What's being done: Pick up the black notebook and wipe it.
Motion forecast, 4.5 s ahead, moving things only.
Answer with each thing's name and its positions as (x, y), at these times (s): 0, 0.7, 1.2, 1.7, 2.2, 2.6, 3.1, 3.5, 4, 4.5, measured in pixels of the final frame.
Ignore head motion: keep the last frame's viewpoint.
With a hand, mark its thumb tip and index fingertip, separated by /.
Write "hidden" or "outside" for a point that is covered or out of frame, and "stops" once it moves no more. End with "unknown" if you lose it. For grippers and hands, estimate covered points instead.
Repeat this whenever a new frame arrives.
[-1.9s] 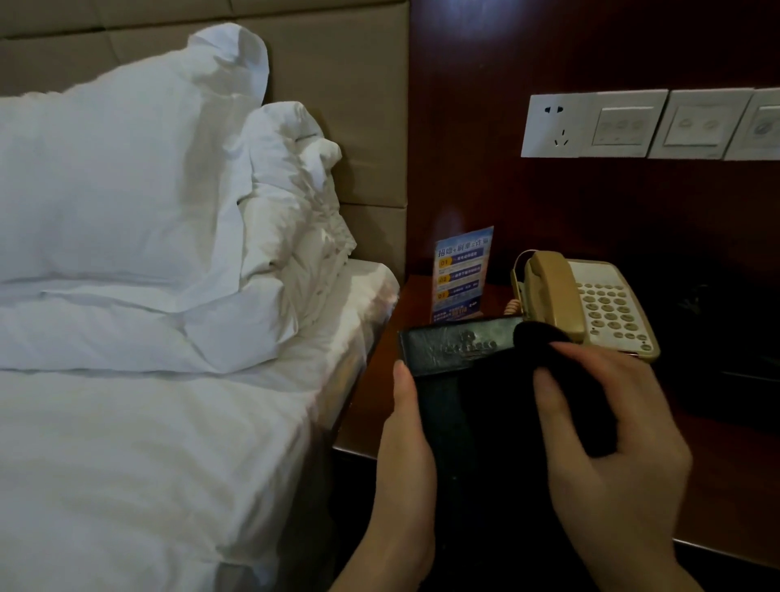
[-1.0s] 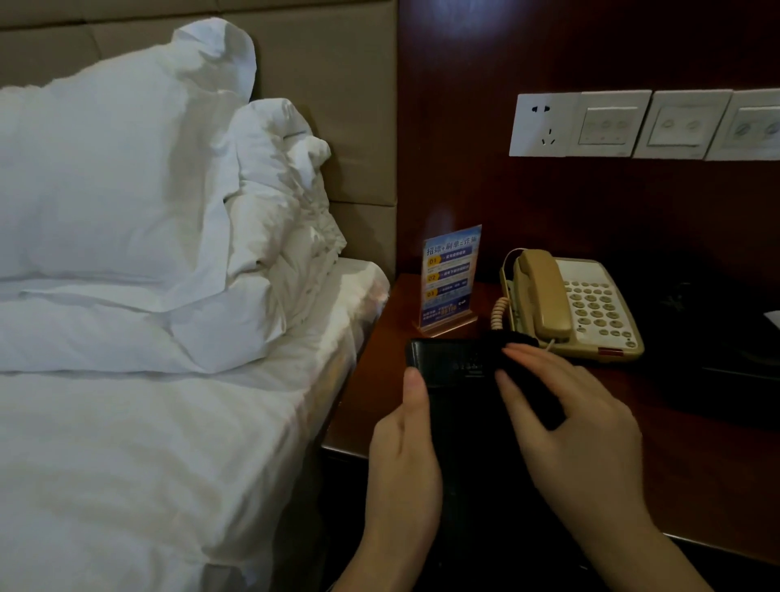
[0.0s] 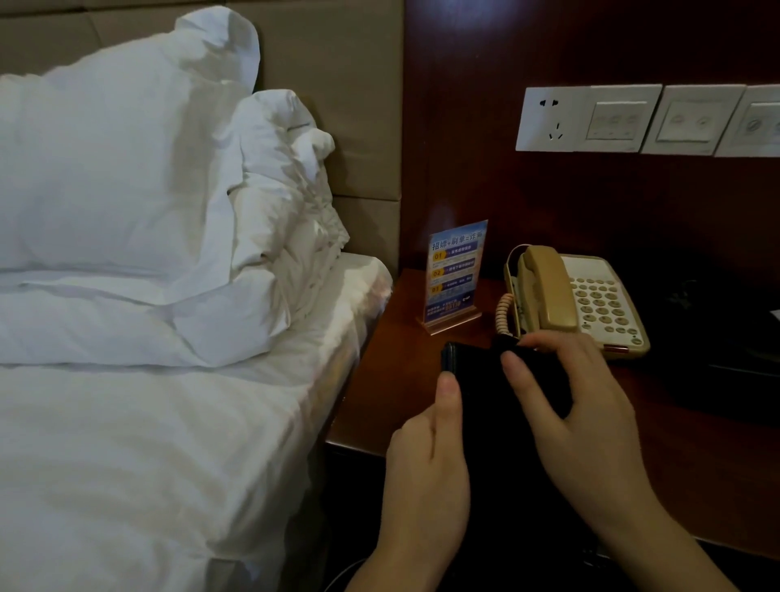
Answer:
black leather notebook: (502, 442) (505, 455) (505, 450) (490, 439) (479, 419) (475, 431) (520, 417) (461, 379) (462, 391) (436, 377)
black cloth: (539, 381) (502, 405) (515, 396) (511, 398) (574, 382) (561, 387) (595, 377) (499, 407) (479, 406) (506, 397)
left hand: (458, 370)/(507, 408) (467, 386)/(517, 417) (461, 379)/(515, 421) (427, 368)/(478, 407) (442, 359)/(461, 348) (443, 358)/(450, 354) (492, 386)/(541, 391) (416, 363)/(489, 373) (396, 363)/(462, 387) (394, 345)/(458, 404)
right hand: (511, 358)/(515, 343) (466, 381)/(468, 377) (479, 373)/(481, 362) (479, 379)/(484, 370) (558, 345)/(555, 333) (526, 372)/(529, 351) (554, 347)/(575, 327) (467, 397)/(467, 361) (449, 397)/(451, 372) (472, 385)/(477, 365)

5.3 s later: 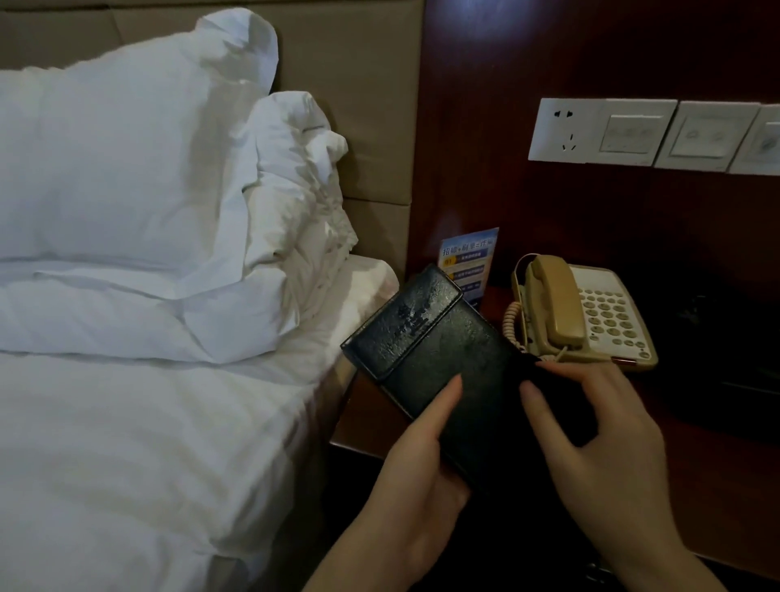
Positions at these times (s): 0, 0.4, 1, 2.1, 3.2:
black leather notebook: (453, 378) (423, 376) (417, 376) (486, 421) (462, 417)
black cloth: (561, 405) (567, 394) (519, 431) (591, 375) (551, 406)
left hand: (469, 380)/(496, 382) (440, 366)/(446, 360) (434, 367)/(452, 370) (494, 423)/(485, 396) (450, 375)/(462, 394)
right hand: (520, 392)/(527, 367) (527, 382)/(536, 362) (483, 417)/(491, 397) (580, 343)/(580, 324) (522, 373)/(514, 370)

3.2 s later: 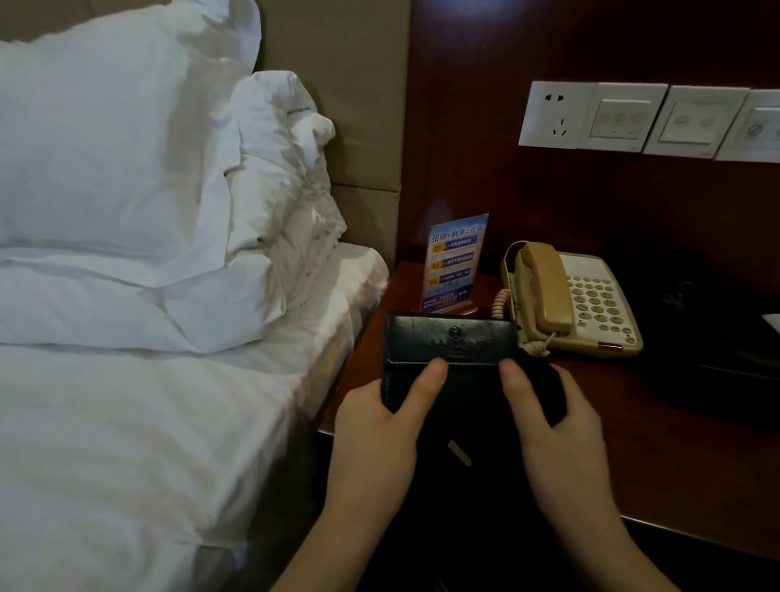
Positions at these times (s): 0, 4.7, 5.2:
black leather notebook: (451, 403) (479, 435) (489, 449)
black cloth: (539, 391) (545, 365) (523, 381)
left hand: (439, 361)/(451, 380) (436, 333)/(445, 389) (428, 347)/(464, 394)
right hand: (511, 358)/(503, 355) (512, 350)/(513, 323) (498, 362)/(488, 337)

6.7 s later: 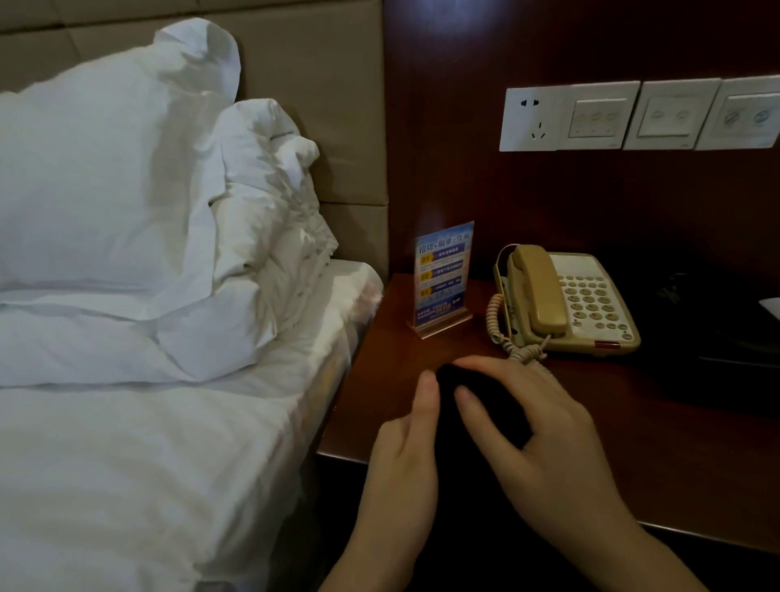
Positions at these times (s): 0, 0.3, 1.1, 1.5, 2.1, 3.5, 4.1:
black leather notebook: (485, 466) (466, 463) (449, 452) (420, 432) (410, 431) (437, 386) (418, 386)
black cloth: (490, 408) (537, 380) (538, 375) (510, 411) (511, 416) (542, 388) (529, 401)
left hand: (430, 376)/(469, 425) (397, 352)/(450, 390) (433, 368)/(447, 373) (393, 347)/(404, 356) (378, 347)/(393, 358) (437, 376)/(446, 374) (412, 369)/(419, 368)
right hand: (460, 394)/(452, 364) (509, 364)/(505, 334) (524, 354)/(512, 324) (473, 400)/(467, 384) (472, 395)/(462, 401) (512, 371)/(500, 357) (490, 390)/(483, 378)

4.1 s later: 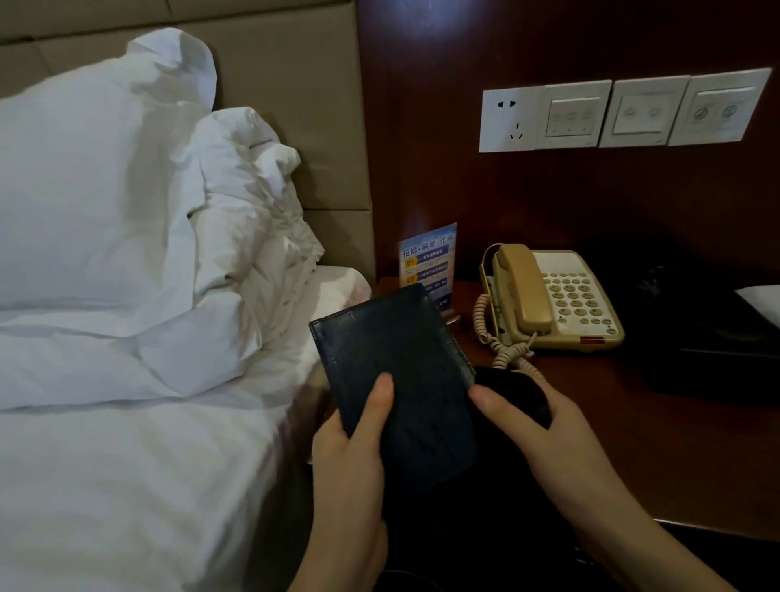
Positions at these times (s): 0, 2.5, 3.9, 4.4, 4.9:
black leather notebook: (405, 391) (413, 390) (412, 385) (399, 382) (387, 379)
black cloth: (514, 400) (515, 391) (558, 371) (543, 367) (536, 382)
left hand: (397, 375)/(405, 373) (390, 356)/(402, 355) (450, 396)/(438, 391) unknown
right hand: (475, 391)/(469, 379) (483, 378)/(500, 352) (528, 349)/(551, 337) (506, 344)/(531, 326) (493, 364)/(525, 346)

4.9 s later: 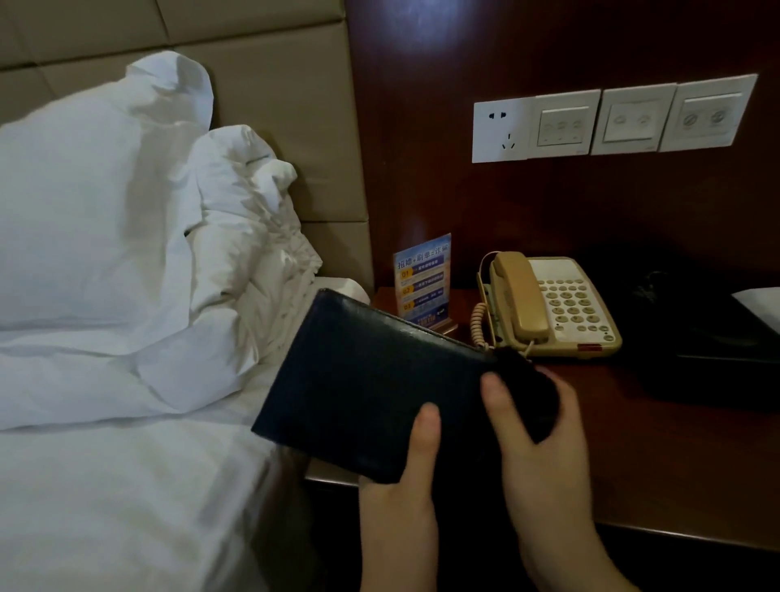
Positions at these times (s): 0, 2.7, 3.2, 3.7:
black leather notebook: (380, 393) hidden hidden (409, 431)
black cloth: (529, 393) (431, 447) (451, 442) (474, 433)
right hand: (485, 377)/(518, 357) (405, 467)/(402, 409) (418, 447)/(413, 394) (434, 444)/(433, 399)

